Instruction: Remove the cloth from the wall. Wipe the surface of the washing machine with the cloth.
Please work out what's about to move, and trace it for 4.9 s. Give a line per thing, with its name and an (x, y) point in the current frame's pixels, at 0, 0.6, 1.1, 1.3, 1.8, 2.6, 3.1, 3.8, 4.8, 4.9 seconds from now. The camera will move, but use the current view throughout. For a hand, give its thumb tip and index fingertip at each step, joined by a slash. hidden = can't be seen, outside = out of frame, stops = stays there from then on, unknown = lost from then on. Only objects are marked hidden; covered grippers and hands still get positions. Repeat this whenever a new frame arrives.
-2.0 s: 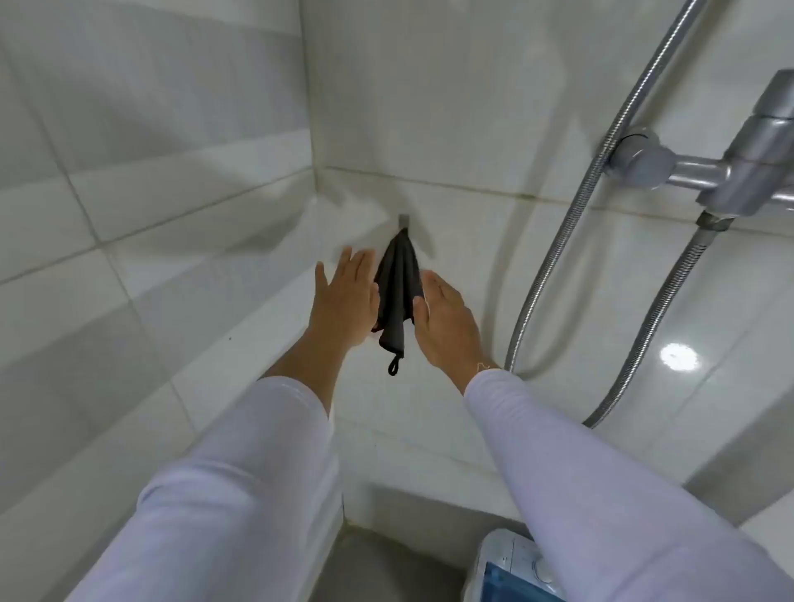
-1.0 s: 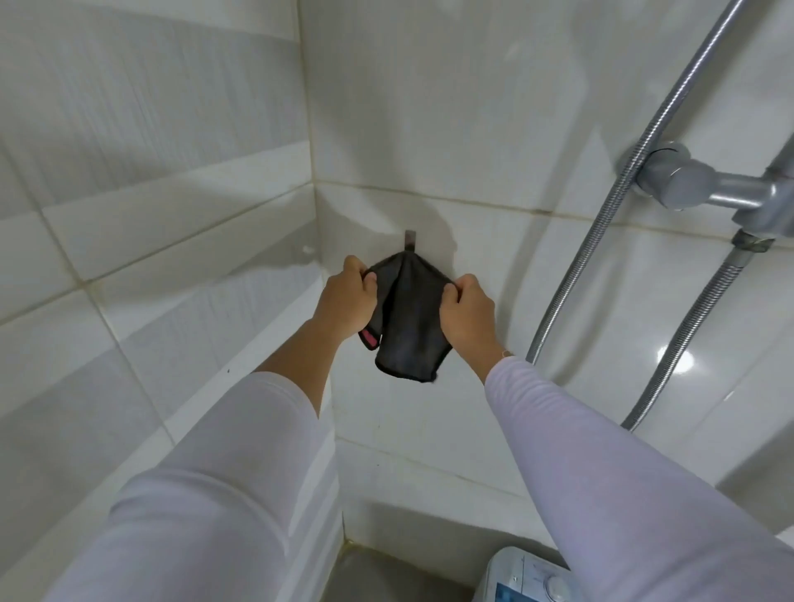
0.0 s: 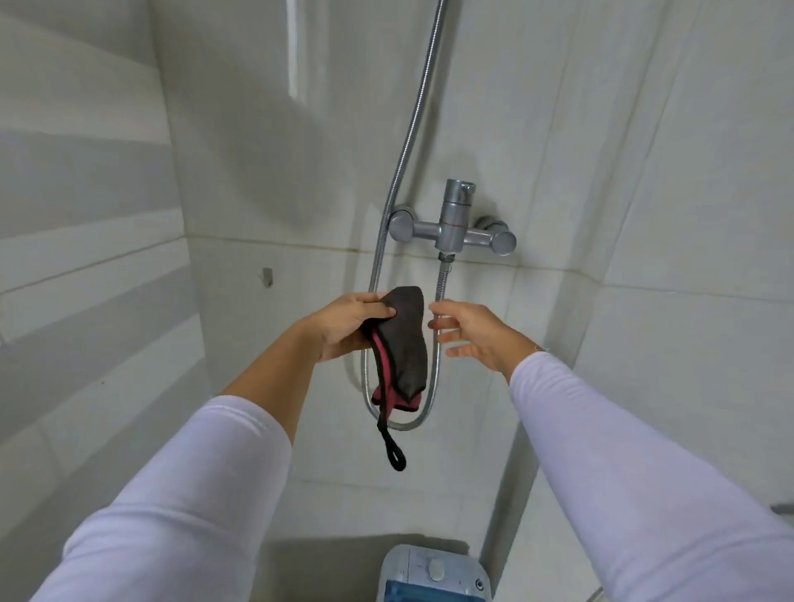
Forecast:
dark grey and red cloth: (401, 348) (525, 393) (540, 410) (527, 427) (480, 498) (481, 588) (499, 598) (477, 562) (481, 586) (487, 567)
left hand: (394, 314)/(408, 307) (500, 354)/(479, 363) (530, 392)/(520, 389) (519, 429)/(516, 413) (476, 489)/(465, 480) (467, 550)/(480, 566) outside/(441, 600) outside (433, 599)/(424, 596) (432, 598)/(423, 596)
right hand: (429, 307)/(427, 316) (543, 359)/(540, 364) (564, 388)/(559, 367) (544, 417)/(541, 393) (498, 501)/(510, 503) (479, 576)/(478, 564) (496, 597)/(504, 579) (485, 569)/(485, 550) (492, 592)/(476, 581) (499, 578)/(486, 559)

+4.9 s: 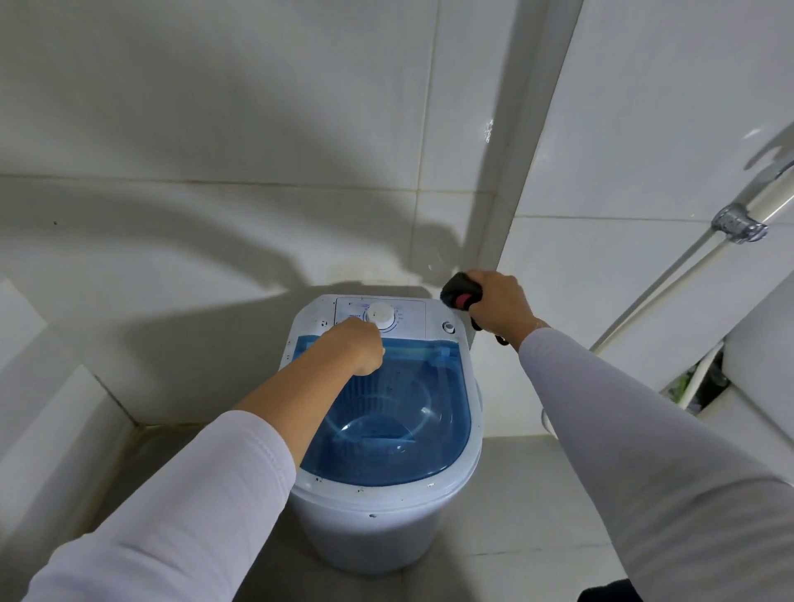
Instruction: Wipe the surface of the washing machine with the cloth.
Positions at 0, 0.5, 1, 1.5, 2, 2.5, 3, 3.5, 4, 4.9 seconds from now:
dark grey and red cloth: (462, 294) (451, 307) (465, 336) (476, 373) (495, 375) (482, 425) (443, 481) (383, 497) (423, 426) (369, 478)
left hand: (372, 346)/(361, 350) (373, 341)/(362, 355) (372, 345)/(360, 359) (365, 343)/(357, 355) (397, 406)/(377, 345) (371, 465)/(371, 372) (372, 465)/(367, 373) (372, 461)/(343, 364) (364, 475)/(269, 411) (389, 499)/(260, 464)
right hand: (482, 302)/(460, 286) (461, 318)/(453, 301) (474, 345)/(459, 331) (488, 375)/(465, 364) (516, 381)/(481, 368) (491, 428)/(472, 420) (449, 490)/(444, 473) (383, 511)/(387, 484) (433, 435)/(408, 419) (389, 475)/(357, 487)

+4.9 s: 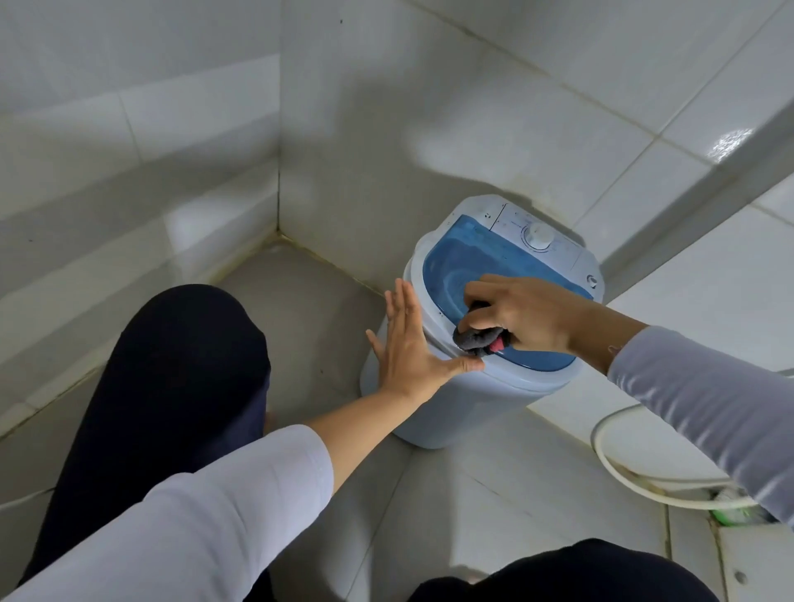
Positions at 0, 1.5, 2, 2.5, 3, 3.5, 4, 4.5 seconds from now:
dark grey and red cloth: (481, 336) (507, 363) (438, 313) (434, 225) (429, 271) (440, 236) (464, 182) (450, 219)
left hand: (488, 360)/(405, 279) (426, 321)/(391, 252) (428, 321)/(402, 260) (423, 297)/(397, 254) (430, 289)/(388, 235) (430, 290)/(392, 237) (429, 245)/(398, 208) (441, 242)/(412, 199)
right hand: (497, 344)/(470, 336) (533, 364)/(502, 349) (455, 313)/(449, 307) (454, 232)/(434, 213) (437, 263)/(424, 268) (462, 235)/(443, 232) (483, 188)/(460, 169) (461, 217)/(457, 215)

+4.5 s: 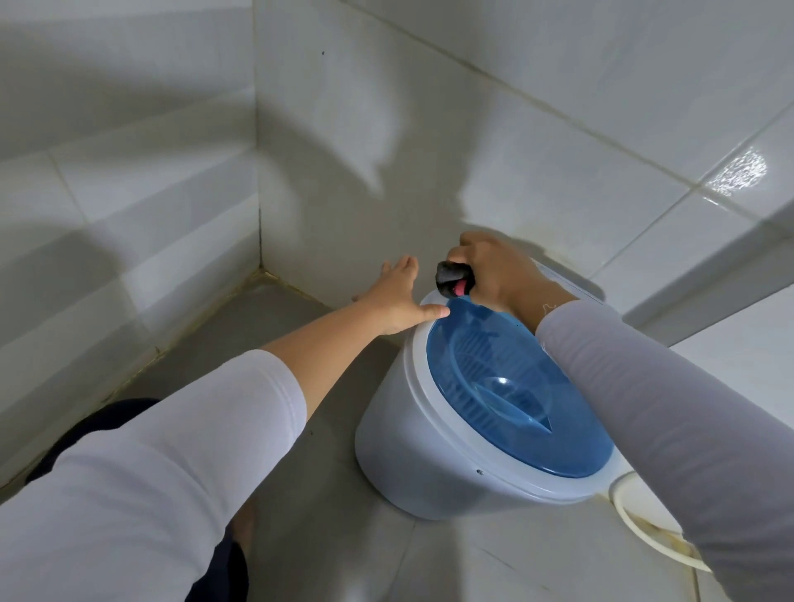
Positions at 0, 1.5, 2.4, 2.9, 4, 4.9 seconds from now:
dark grey and red cloth: (455, 279) (484, 256) (551, 231) (522, 252) (536, 264) (589, 298)
left hand: (446, 308)/(409, 253) (462, 291)/(428, 243) (466, 287)/(466, 245) (469, 287)/(466, 248) (485, 274)/(494, 253) (488, 272)/(492, 252)
right hand: (468, 277)/(464, 275) (510, 253)/(492, 244) (559, 238)/(554, 224) (536, 258)/(519, 241) (561, 264)/(533, 258) (598, 307)/(589, 292)

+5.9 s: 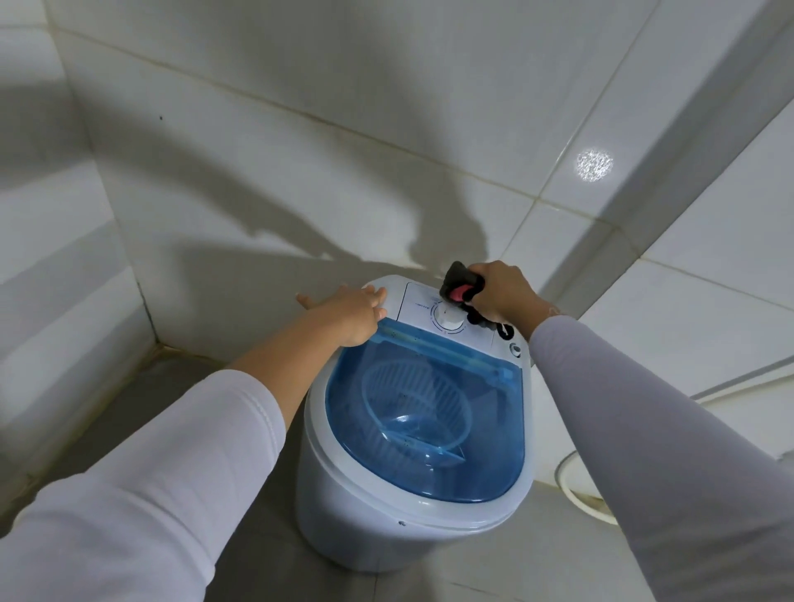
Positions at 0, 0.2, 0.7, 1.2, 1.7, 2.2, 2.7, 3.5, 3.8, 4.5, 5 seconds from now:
dark grey and red cloth: (463, 289) (451, 297) (476, 294) (379, 293) (359, 308) (368, 315) (413, 335) (500, 371) (511, 377) (346, 348) (392, 353)
left hand: (373, 305)/(383, 283) (373, 306)/(382, 283) (374, 305)/(375, 291) (343, 372)/(319, 326) (344, 397)/(319, 348) (342, 397)/(322, 348) (342, 397)/(323, 351) (341, 398)/(322, 355) (340, 397)/(322, 356) (342, 409)/(316, 357) (339, 412)/(315, 359)
right hand: (482, 294)/(458, 286) (469, 301)/(449, 294) (475, 300)/(471, 295) (377, 285)/(400, 261) (338, 308)/(352, 283) (370, 320)/(369, 301) (421, 338)/(413, 323) (507, 375)/(498, 361) (517, 371)/(513, 362) (336, 353)/(339, 321) (394, 357)/(390, 335)

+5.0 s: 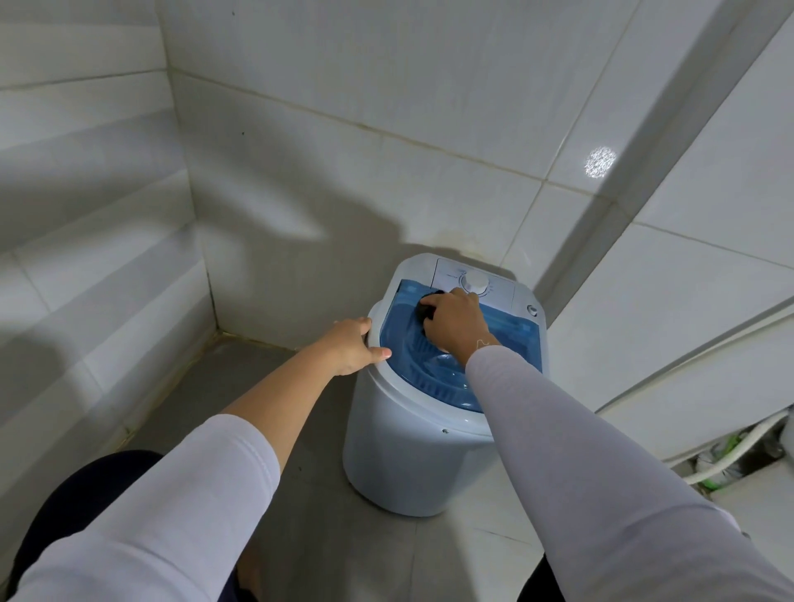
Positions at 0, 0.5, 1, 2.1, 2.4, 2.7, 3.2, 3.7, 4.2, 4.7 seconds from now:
dark grey and red cloth: (429, 309) (485, 329) (529, 346) (391, 314) (411, 320) (440, 330) (494, 349) (536, 373) (405, 336) (404, 352)
left hand: (391, 349)/(368, 314) (392, 349)/(373, 317) (393, 348)/(375, 319) (403, 372)/(369, 324) (402, 372)/(371, 325) (403, 372)/(372, 328) (401, 369)/(377, 331) (402, 369)/(379, 331) (383, 315)/(371, 308) (381, 315)/(373, 302)
right hand: (431, 311)/(426, 296) (494, 332)/(480, 318) (537, 352)/(520, 343) (386, 319)/(383, 301) (413, 328)/(403, 311) (444, 339)/(433, 320) (498, 362)/(487, 346) (534, 378)/(527, 373) (405, 334)/(400, 321) (393, 360)/(400, 339)

